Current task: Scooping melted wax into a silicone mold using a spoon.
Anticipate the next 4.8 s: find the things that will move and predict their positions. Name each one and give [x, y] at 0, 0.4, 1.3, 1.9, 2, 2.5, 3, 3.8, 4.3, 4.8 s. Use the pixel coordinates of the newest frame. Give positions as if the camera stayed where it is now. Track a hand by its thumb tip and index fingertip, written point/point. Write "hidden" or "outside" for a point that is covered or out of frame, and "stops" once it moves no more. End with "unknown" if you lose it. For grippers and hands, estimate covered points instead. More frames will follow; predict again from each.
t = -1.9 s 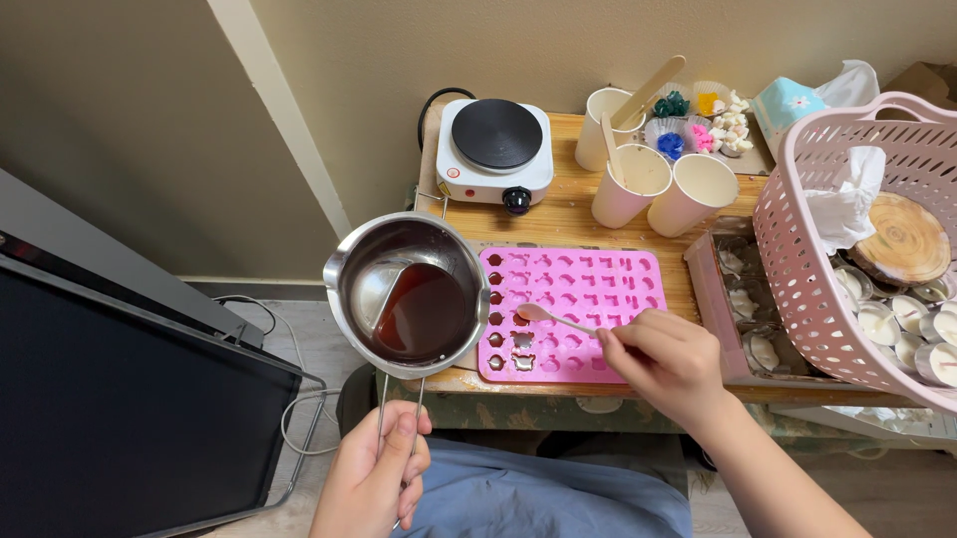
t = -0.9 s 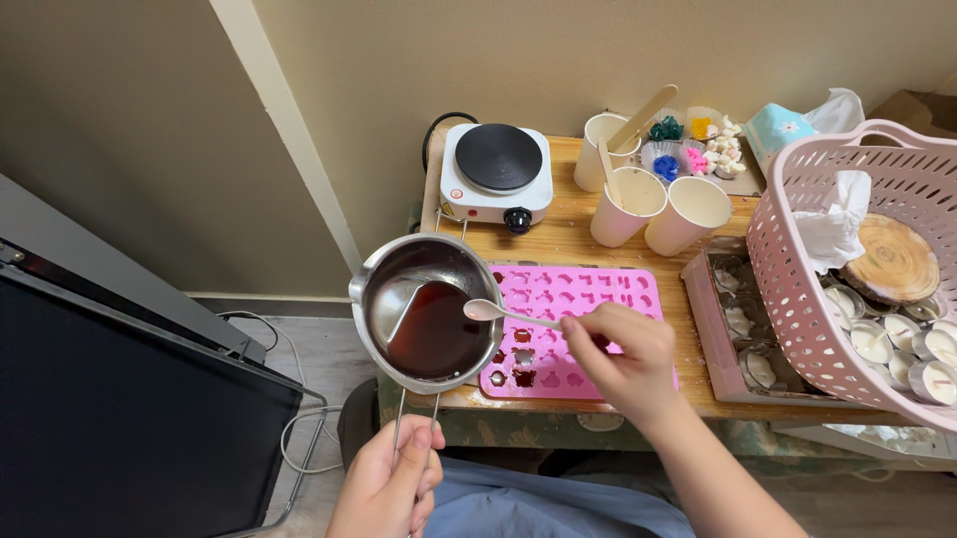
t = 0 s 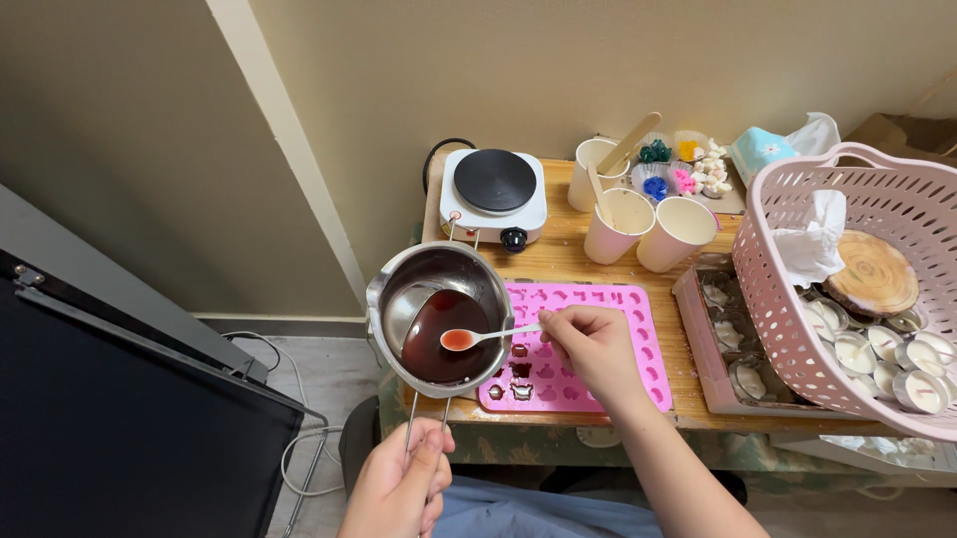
stainless steel melting pot: [443, 318] [440, 321] [408, 316] [409, 318] [409, 318] [411, 317] [410, 317] [411, 317] [412, 317] [425, 316]
small white plastic spoon: [493, 335] [499, 334] [562, 339] [560, 344] [559, 345] [558, 346] [557, 343] [552, 330] [556, 330] [519, 324]
left hand: [436, 433]/[448, 451] [434, 435]/[448, 453] [409, 433]/[427, 449] [410, 434]/[428, 450] [410, 434]/[428, 450] [411, 432]/[429, 451] [411, 432]/[429, 451] [414, 435]/[429, 451] [415, 434]/[431, 449] [428, 435]/[440, 451]
right hand: [545, 315]/[547, 342] [553, 317]/[552, 342] [618, 329]/[614, 349] [609, 339]/[609, 352] [609, 340]/[610, 352] [606, 342]/[609, 353] [608, 340]/[608, 350] [595, 341]/[599, 346] [600, 344]/[605, 350] [574, 329]/[575, 338]

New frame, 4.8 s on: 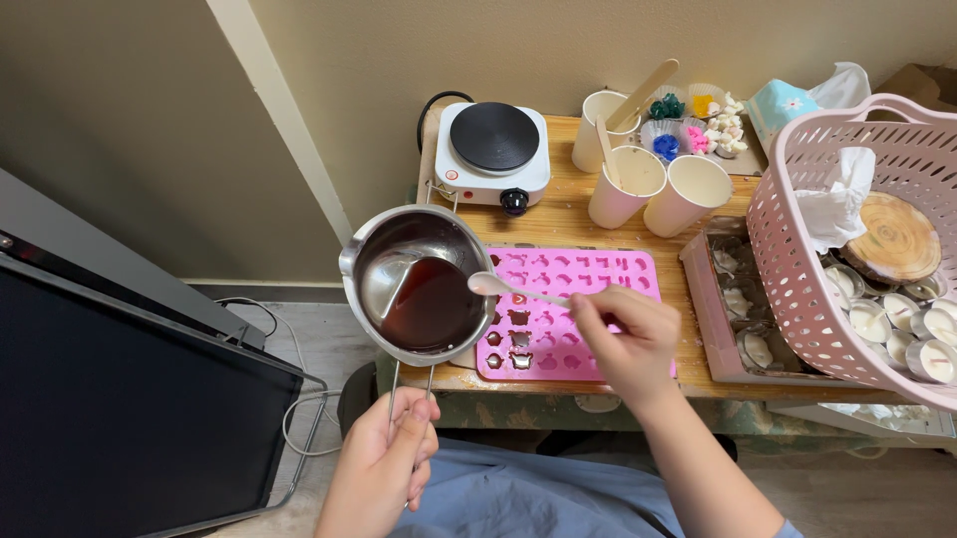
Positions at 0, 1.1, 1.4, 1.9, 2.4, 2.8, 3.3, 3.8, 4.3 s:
small white plastic spoon: [519, 291] [508, 301] [540, 290] [561, 296] [556, 296] [550, 299] [556, 297] [507, 293] [484, 306]
right hand: [577, 297]/[578, 307] [568, 283]/[566, 308] [604, 272]/[600, 299] [618, 286]/[614, 307] [607, 295]/[606, 306] [597, 309]/[601, 314] [604, 315]/[611, 321] [560, 298]/[563, 307] [532, 295]/[532, 309]

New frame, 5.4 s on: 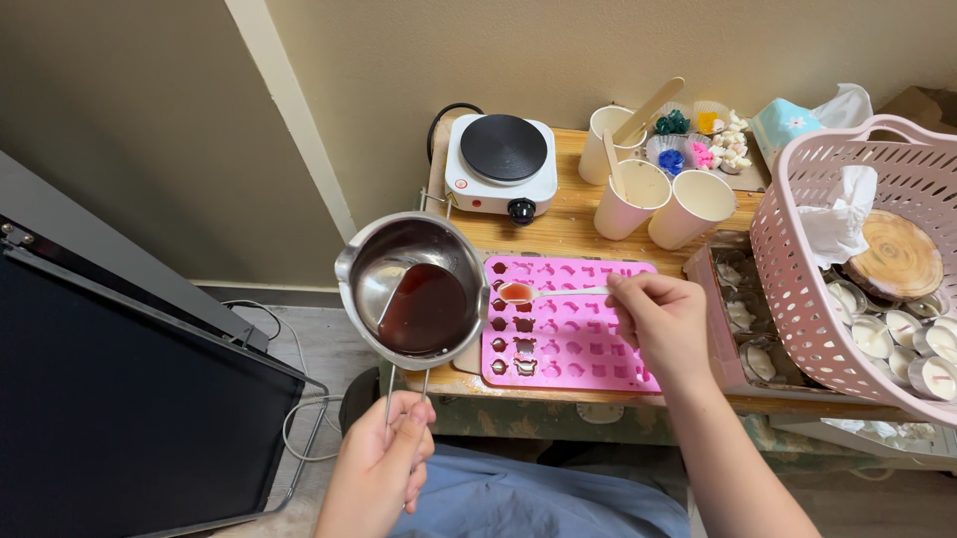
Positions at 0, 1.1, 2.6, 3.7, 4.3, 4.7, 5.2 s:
stainless steel melting pot: [413, 290] [399, 289] [401, 291] [427, 290] [442, 292] [443, 291] [421, 287]
small white plastic spoon: [552, 293] [565, 300] [564, 283] [513, 294] [493, 305] [504, 301] [558, 281]
left hand: [422, 410]/[433, 423] [412, 409]/[424, 425] [413, 408]/[425, 423] [433, 411]/[443, 422] [447, 415]/[455, 425] [449, 414]/[457, 424] [431, 411]/[441, 421]
right hand: [615, 278]/[610, 305] [618, 300]/[617, 313] [616, 282]/[615, 297] [566, 299]/[568, 306] [547, 282]/[548, 306] [560, 280]/[560, 306] [620, 265]/[616, 292]

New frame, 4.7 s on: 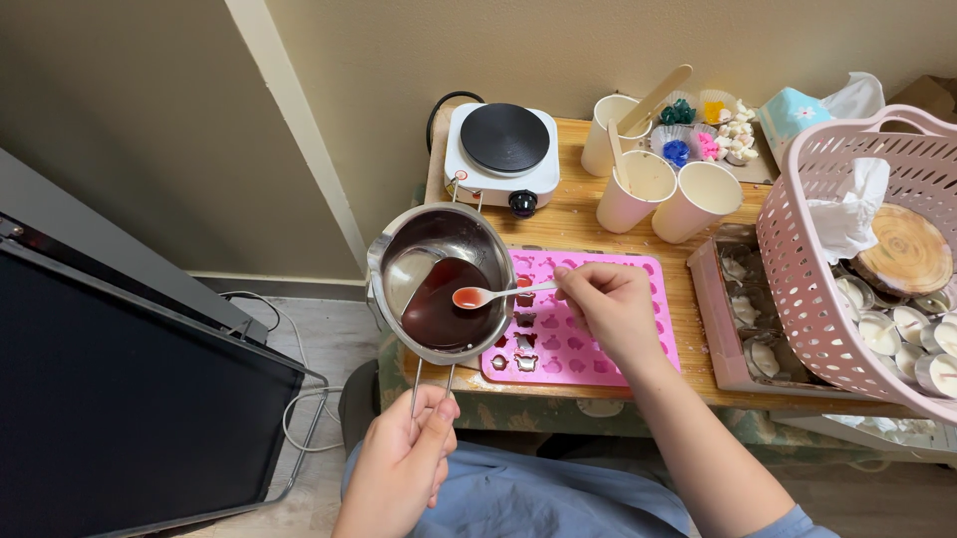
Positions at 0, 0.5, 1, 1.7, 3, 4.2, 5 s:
stainless steel melting pot: [443, 282] [420, 278] [407, 278] [407, 279] [442, 282] [411, 280] [411, 279]
small white plastic spoon: [504, 293] [559, 273] [564, 277] [556, 283] [498, 303] [563, 278] [569, 274]
left hand: [448, 407]/[456, 417] [430, 404]/[440, 413] [419, 400]/[430, 415] [419, 401]/[430, 416] [447, 406]/[454, 415] [423, 405]/[434, 416] [423, 404]/[433, 416]
right hand: [561, 272]/[560, 298] [622, 257]/[618, 284] [618, 269]/[615, 288] [600, 297]/[609, 301] [546, 303]/[549, 316] [619, 272]/[613, 294] [622, 271]/[617, 290]

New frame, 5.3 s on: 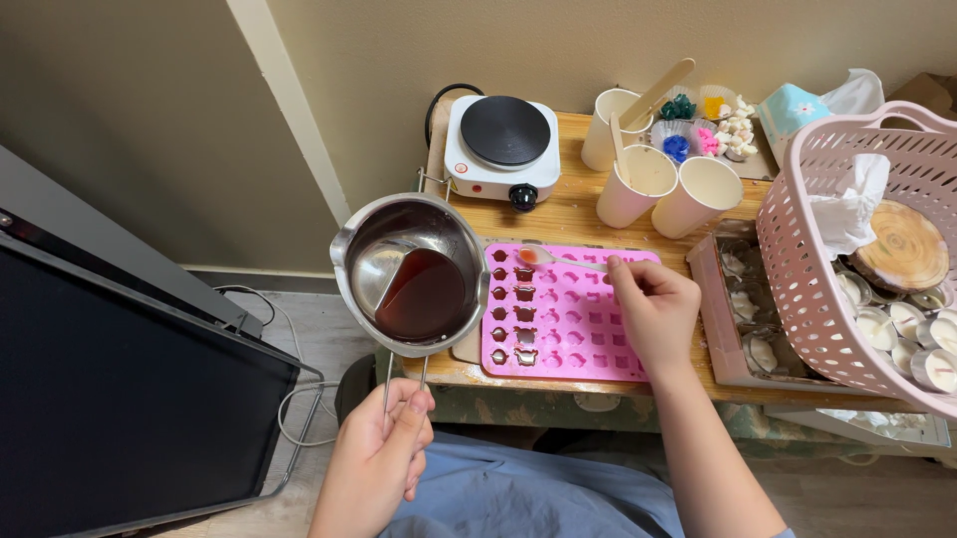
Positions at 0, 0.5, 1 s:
right hand: [614, 261]/[610, 276] [595, 278]/[602, 283] [620, 269]/[619, 283]

